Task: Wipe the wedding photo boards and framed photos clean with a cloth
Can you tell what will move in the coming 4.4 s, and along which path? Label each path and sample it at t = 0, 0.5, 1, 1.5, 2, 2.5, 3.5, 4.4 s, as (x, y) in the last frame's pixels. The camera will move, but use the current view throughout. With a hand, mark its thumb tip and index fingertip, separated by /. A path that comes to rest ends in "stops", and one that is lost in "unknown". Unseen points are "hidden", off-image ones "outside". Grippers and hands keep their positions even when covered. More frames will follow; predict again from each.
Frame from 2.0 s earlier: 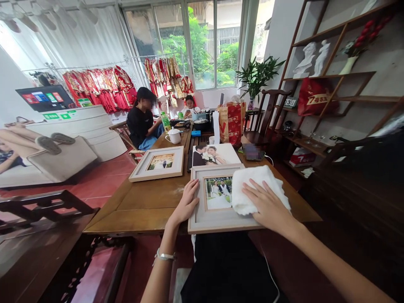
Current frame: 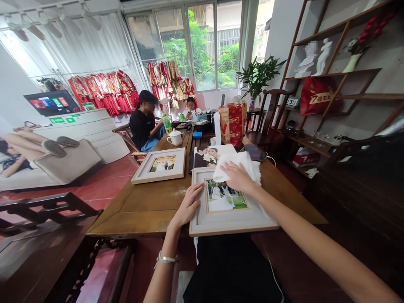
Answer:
white cleaning cloth: (237, 168) (214, 171) (223, 191) (263, 198) (232, 197) (263, 191) (251, 177) (239, 204)
right hand: (230, 181)/(221, 167) (220, 183)/(203, 177) (216, 208)/(203, 193) (267, 222)/(240, 203) (236, 217)/(214, 199) (268, 208)/(248, 192) (253, 190)/(236, 178) (236, 228)/(216, 202)

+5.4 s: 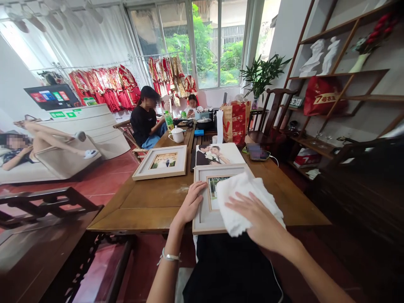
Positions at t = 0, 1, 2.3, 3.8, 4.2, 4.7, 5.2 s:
white cleaning cloth: (247, 203) (209, 170) (262, 187) (252, 210) (229, 222) (262, 186) (241, 202)
right hand: (258, 227)/(228, 203) (212, 180)/(197, 175) (257, 200)/(242, 193) (251, 235)/(226, 215) (217, 250)/(200, 221) (268, 207)/(246, 187) (242, 224)/(218, 203)

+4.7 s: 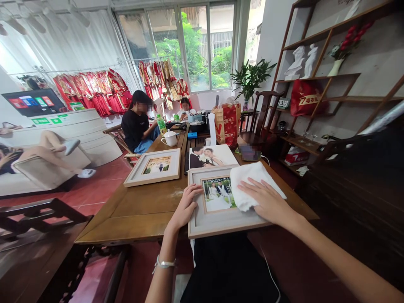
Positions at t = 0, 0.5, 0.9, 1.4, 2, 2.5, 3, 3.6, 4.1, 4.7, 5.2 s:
white cleaning cloth: (254, 185) (234, 203) (243, 199) (244, 211) (241, 170) (258, 203) (224, 203) (258, 194) (232, 183) (226, 221) (232, 179)
left hand: (194, 205)/(206, 192) (196, 198)/(203, 189) (196, 196)/(202, 188) (196, 199)/(203, 188) (196, 201)/(203, 188) (196, 201)/(204, 188) (197, 198)/(202, 187) (195, 198)/(202, 187) (195, 198)/(202, 187) (195, 199)/(201, 186) (196, 203)/(203, 188)
right hand: (260, 206)/(239, 187) (235, 224)/(212, 205) (236, 221)/(219, 199) (239, 234)/(217, 221) (246, 185)/(229, 172) (277, 221)/(249, 203) (226, 226)/(205, 201) (269, 218)/(242, 196) (230, 197)/(210, 186) (220, 247)/(201, 224) (237, 192)/(217, 180)

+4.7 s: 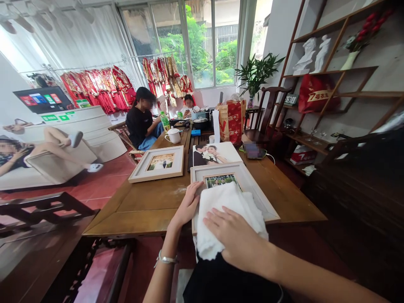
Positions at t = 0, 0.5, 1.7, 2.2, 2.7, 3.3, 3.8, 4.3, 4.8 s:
white cleaning cloth: (229, 219) (236, 177) (225, 199) (250, 180) (228, 209) (251, 183) (240, 220) (248, 173) (247, 209)
right hand: (224, 245)/(204, 221) (241, 190)/(221, 178) (226, 217)/(209, 202) (257, 197)/(238, 181) (228, 229)/(205, 206) (254, 203)/(232, 185) (266, 252)/(221, 226) (254, 189)/(235, 173) (254, 231)/(224, 209)

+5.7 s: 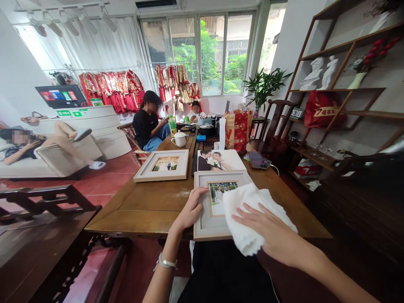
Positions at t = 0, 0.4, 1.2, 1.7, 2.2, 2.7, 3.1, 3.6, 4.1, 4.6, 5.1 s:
white cleaning cloth: (254, 215) (257, 183) (269, 211) (246, 191) (244, 185) (233, 226) (226, 214) (246, 185) (215, 171) (237, 175) (231, 202)
left hand: (199, 207)/(211, 192) (200, 207)/(210, 192) (199, 207)/(211, 192) (200, 206)/(210, 191) (200, 206)/(209, 189) (202, 199)/(208, 187) (202, 199)/(208, 187) (201, 205)/(210, 189) (201, 206)/(208, 188) (201, 205)/(209, 188) (202, 202)/(209, 187)
right hand: (274, 241)/(235, 218) (259, 197)/(241, 182) (287, 234)/(252, 212) (251, 212)/(227, 194) (247, 201)/(226, 185) (236, 249)/(208, 222) (223, 235)/(204, 211) (246, 199)/(226, 185) (222, 183)/(203, 174) (235, 187)/(220, 178) (236, 225)/(214, 201)

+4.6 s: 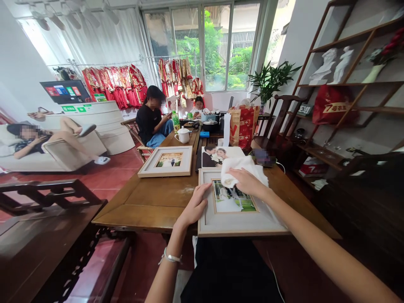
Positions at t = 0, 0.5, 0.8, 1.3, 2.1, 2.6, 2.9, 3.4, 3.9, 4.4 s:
white cleaning cloth: (242, 172) (236, 199) (251, 230) (256, 175) (254, 181) (258, 206) (260, 195) (250, 182) (269, 193) (252, 194)
left hand: (205, 202)/(214, 185) (207, 199)/(213, 184) (206, 199)/(214, 184) (206, 200)/(217, 190) (207, 199)/(218, 192) (207, 199)/(218, 192) (206, 199)/(216, 188) (207, 199)/(216, 186) (207, 199)/(216, 188) (208, 198)/(218, 191)
right hand: (240, 184)/(225, 174) (241, 222)/(218, 198) (271, 263)/(228, 233) (265, 192)/(245, 177) (266, 198)/(243, 181) (274, 231)/(238, 206) (278, 218)/(248, 195) (253, 199)/(235, 182) (287, 212)/(259, 197) (258, 214)/(234, 195)

